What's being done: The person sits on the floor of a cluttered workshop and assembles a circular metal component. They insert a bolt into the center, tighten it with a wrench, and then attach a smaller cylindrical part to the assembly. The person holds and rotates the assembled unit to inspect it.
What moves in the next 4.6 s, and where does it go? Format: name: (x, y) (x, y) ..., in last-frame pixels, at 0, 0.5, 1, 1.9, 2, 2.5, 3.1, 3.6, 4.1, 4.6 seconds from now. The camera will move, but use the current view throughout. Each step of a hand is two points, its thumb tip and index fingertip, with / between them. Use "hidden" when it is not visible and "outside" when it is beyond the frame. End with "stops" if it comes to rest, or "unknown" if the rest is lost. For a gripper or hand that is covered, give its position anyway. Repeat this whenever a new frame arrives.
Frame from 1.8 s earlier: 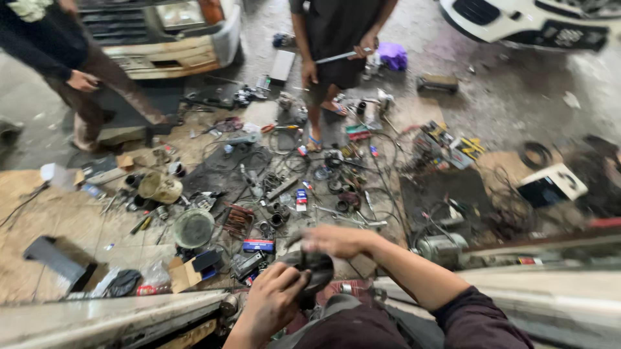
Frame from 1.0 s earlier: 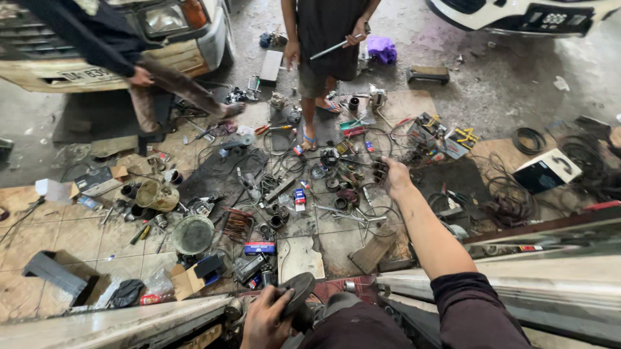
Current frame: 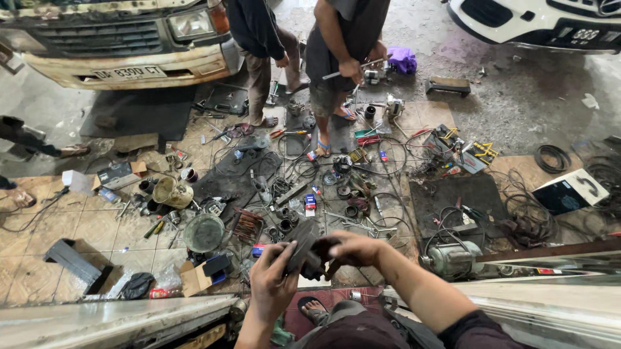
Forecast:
dark metal disc with central hub: (304, 247) (327, 244) (314, 238) (294, 246) (293, 246) (310, 239) (291, 234) (282, 198) (293, 228) (307, 240)
small dark cylindrical part: (327, 247) hidden hidden hidden hidden hidden hidden (344, 261) (346, 256) hidden
left hand: (300, 261)/(294, 242) (324, 263)/(327, 241) (327, 272)/(312, 228) (276, 252)/(292, 246) (280, 257)/(290, 249) (302, 278)/(309, 243) (297, 250)/(299, 232) (273, 190)/(298, 205) (285, 219)/(307, 239) (293, 240)/(308, 269)
right hand: (331, 244)/(311, 248) (312, 260)/(307, 247) (307, 256)/(305, 231) (288, 267)/(288, 236) (288, 268)/(288, 237) (298, 266)/(299, 236) (297, 262)/(291, 235) (329, 267)/(333, 242) (339, 256)/(341, 235) (328, 241)/(312, 240)

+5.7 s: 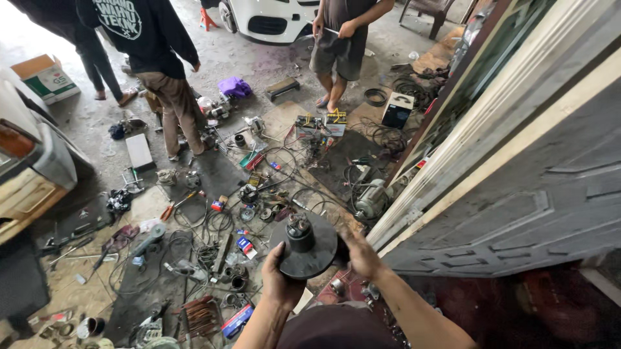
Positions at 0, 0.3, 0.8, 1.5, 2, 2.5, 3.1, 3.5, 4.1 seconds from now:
dark metal disc with central hub: (304, 245) (300, 246) (277, 257) (275, 254) (274, 256) stops
small dark cylindrical part: (343, 251) (379, 243) (367, 240) (365, 239) (361, 241) (356, 240) (347, 246) (345, 249) (340, 250)
left hand: (280, 246)/(298, 237) (279, 249)/(294, 238) (258, 263)/(268, 253) (258, 262)/(266, 249) (256, 264)/(266, 252) stops
right hand: (345, 226)/(334, 243) (384, 225)/(372, 239) (367, 224)/(361, 237) (363, 226)/(357, 234) (358, 228)/(354, 238) (352, 227)/(348, 236) (341, 235)/(339, 246) (338, 237)/(337, 249) (334, 240)/(332, 250)

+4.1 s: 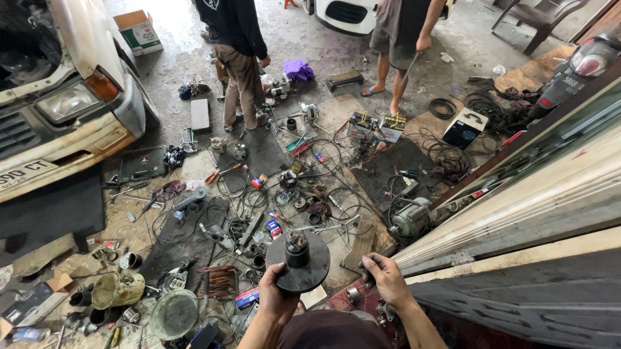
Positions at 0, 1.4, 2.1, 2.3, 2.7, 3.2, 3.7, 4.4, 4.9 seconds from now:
small dark cylindrical part: (369, 270) (365, 269) (366, 268) (368, 267) (368, 267) (377, 249) (382, 186) (378, 175) (377, 135)
left hand: (281, 264)/(293, 255) (283, 267)/(298, 262) (287, 269)/(301, 264) (286, 270)/(300, 265) (286, 270)/(301, 267) (286, 268)/(300, 264) (288, 271)/(301, 266) (278, 276)/(292, 270) (276, 271)/(291, 266)
right hand: (365, 258)/(360, 268) (361, 256)/(358, 268) (362, 256)/(360, 267) (361, 255)/(360, 268) (362, 256)/(360, 267) (369, 236)/(369, 249) (374, 176)/(372, 187) (376, 158)/(373, 167) (383, 117)/(379, 122)

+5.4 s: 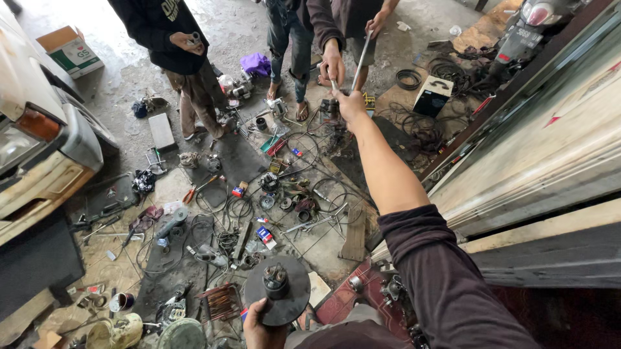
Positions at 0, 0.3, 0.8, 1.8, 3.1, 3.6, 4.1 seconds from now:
dark metal disc with central hub: (278, 289) (276, 289) (285, 298) (328, 244) outside outside outside
long steel socket wrench: (363, 56) (363, 56) (363, 56) (457, 241) hidden hidden hidden
short chrome socket tool: (335, 87) (341, 115) (436, 81) (490, 294) outside hidden hidden
left hand: (262, 301)/(273, 286) (260, 301)/(270, 285) (270, 310)/(278, 294) (324, 237)/(335, 227) outside outside outside
right hand: (331, 85)/(327, 93) (342, 127)/(344, 136) (390, 101)/(386, 104) (393, 277)/(388, 281) outside outside outside

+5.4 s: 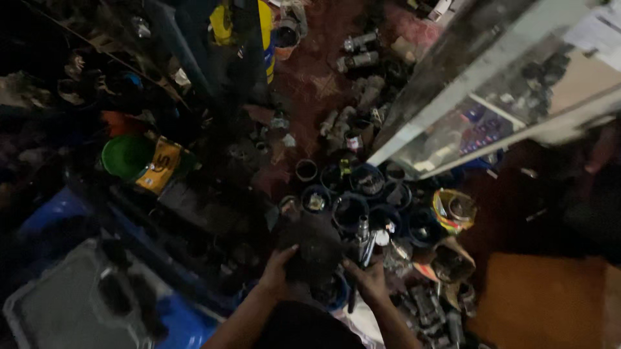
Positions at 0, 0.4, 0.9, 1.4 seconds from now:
dark metal disc with central hub: (310, 247) (296, 160) (288, 71) outside
long steel socket wrench: (360, 247) (327, 128) (307, 39) outside
short chrome socket tool: (369, 249) (335, 135) (318, 41) outside
left hand: (297, 244)/(305, 243) (277, 152)/(282, 152) (271, 65)/(268, 80) outside
right hand: (346, 263)/(347, 260) (316, 154)/(320, 149) (305, 56)/(298, 58) outside

